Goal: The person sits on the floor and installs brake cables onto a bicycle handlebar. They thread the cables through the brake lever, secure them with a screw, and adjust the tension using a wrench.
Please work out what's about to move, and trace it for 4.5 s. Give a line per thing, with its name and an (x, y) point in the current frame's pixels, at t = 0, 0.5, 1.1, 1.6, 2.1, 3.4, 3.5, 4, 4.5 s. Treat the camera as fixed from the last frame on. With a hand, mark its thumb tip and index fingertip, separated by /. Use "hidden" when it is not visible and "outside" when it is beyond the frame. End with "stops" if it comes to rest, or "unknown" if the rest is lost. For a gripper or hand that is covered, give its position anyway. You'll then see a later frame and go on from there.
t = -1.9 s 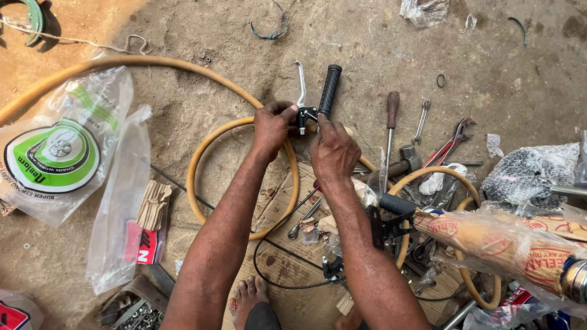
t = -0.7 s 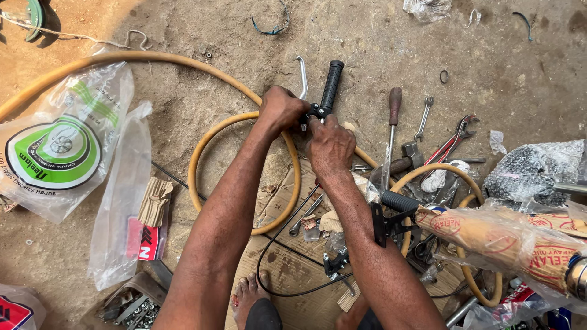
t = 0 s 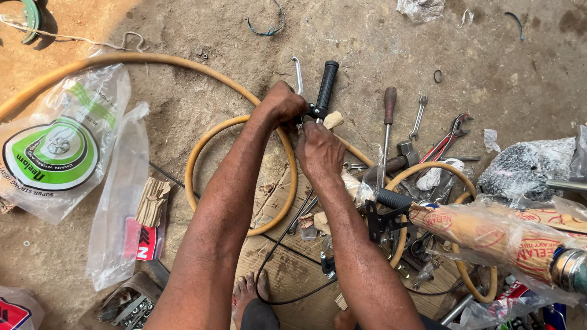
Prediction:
black brake cable: (279, 241) (261, 224) (282, 237) (267, 222) (285, 229) (308, 236) (304, 239) (291, 227) (280, 218)
right hand: (308, 128)/(308, 128) (309, 119)/(314, 123) (307, 127)/(308, 131) (315, 119)/(317, 123) (317, 117)/(319, 123) (313, 121)/(314, 118) (313, 122)/(314, 117) (315, 115)/(319, 119) (314, 113)/(321, 117)

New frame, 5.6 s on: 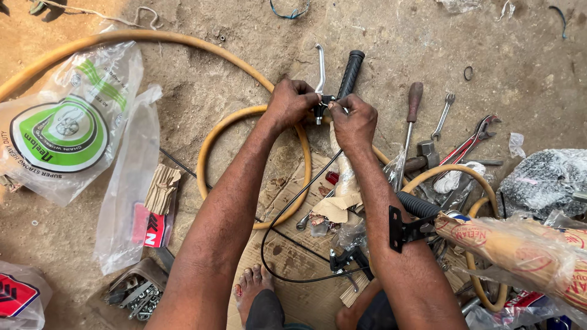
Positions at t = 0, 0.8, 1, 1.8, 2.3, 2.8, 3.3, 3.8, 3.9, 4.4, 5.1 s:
black brake cable: (288, 205) (310, 238) (302, 239) (297, 232) (304, 234) (302, 234) (288, 235) (287, 233) (287, 233) (279, 231) (277, 228)
left hand: (319, 97)/(315, 99) (323, 107)/(315, 104) (321, 106)/(314, 103) (305, 118)/(301, 109) (315, 122)/(306, 103) (313, 120)/(306, 102) (312, 125)/(320, 125) (314, 124)/(315, 126) (314, 124)/(314, 125) (317, 123)/(315, 127) (318, 124)/(319, 130)
right hand: (332, 105)/(336, 110) (329, 124)/(329, 121) (325, 137)/(324, 134) (318, 144)/(319, 138) (324, 143)/(327, 131) (318, 145)/(320, 133) (310, 149)/(318, 142) (307, 153)/(315, 142) (307, 154)/(315, 142) (305, 160)/(313, 154) (308, 157)/(314, 157)

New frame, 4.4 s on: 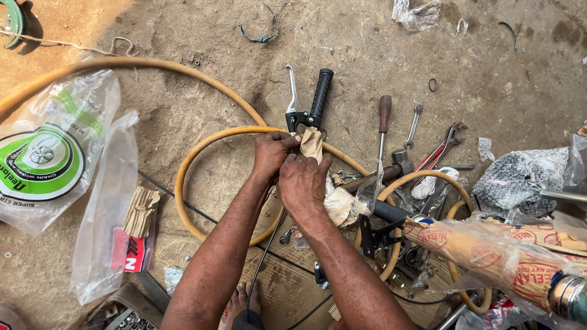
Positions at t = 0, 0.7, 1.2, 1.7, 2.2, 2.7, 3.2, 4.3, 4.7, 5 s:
black brake cable: (267, 248) (264, 244) (259, 242) (258, 253) (261, 235) (272, 212) hidden (306, 219) stops
paper-wrapped bicycle frame with handlebar: (492, 257) (492, 257) (492, 257) (492, 257) (492, 257) (492, 257) (492, 257) (467, 166) (518, 136) (521, 157)
left hand: (298, 138)/(296, 142) (299, 139)/(300, 145) (288, 150)/(290, 155) (286, 180)/(288, 181) (297, 145)/(299, 148) (296, 135)/(295, 137) (361, 315)/outside (476, 206)/(467, 140) (545, 138)/(526, 101) (533, 168)/(507, 119)
right hand: (288, 175)/(295, 168) (291, 171)/(296, 171) (293, 171)/(297, 173) (293, 185)/(299, 173) (301, 178)/(313, 152) (306, 171)/(311, 151) (367, 227)/(363, 219) (302, 216)/(314, 202) (311, 194)/(312, 185) (325, 226)/(328, 215)

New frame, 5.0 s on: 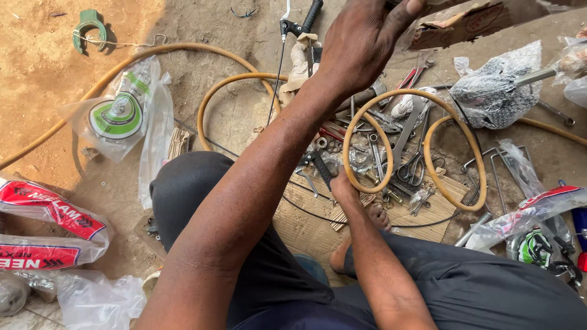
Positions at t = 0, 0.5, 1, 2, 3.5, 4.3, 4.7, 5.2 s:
black brake cable: (319, 217) (319, 217) (319, 217) (336, 222) (266, 102) (281, 119) (286, 117) (290, 121)
paper-wrapped bicycle frame with handlebar: (427, 23) (421, 25) (425, 13) (407, 26) (367, 28) stops
left hand: (411, 13)/outside outside/(393, 15) outside (405, 4)/outside (285, 114)/(294, 115) (298, 132)/(287, 118) (301, 143)/(303, 143) (303, 143)/(307, 148)
right hand: (332, 170)/(335, 163) (326, 190)/(332, 187) (308, 187)/(316, 182) (303, 201)/(304, 199) (284, 133)/(282, 128) (306, 163)/(308, 156) (305, 154)/(305, 146) (303, 146)/(302, 143)

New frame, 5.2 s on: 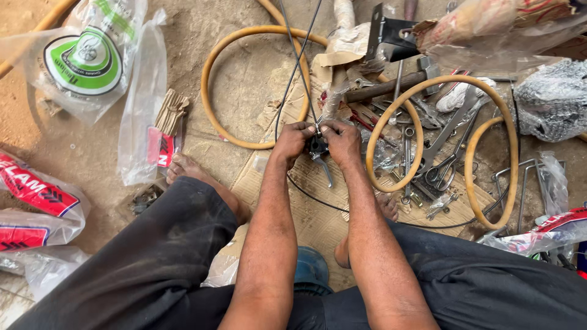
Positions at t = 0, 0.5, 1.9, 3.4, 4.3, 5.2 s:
black brake cable: (305, 87) (308, 77) (298, 72) (301, 72) stops

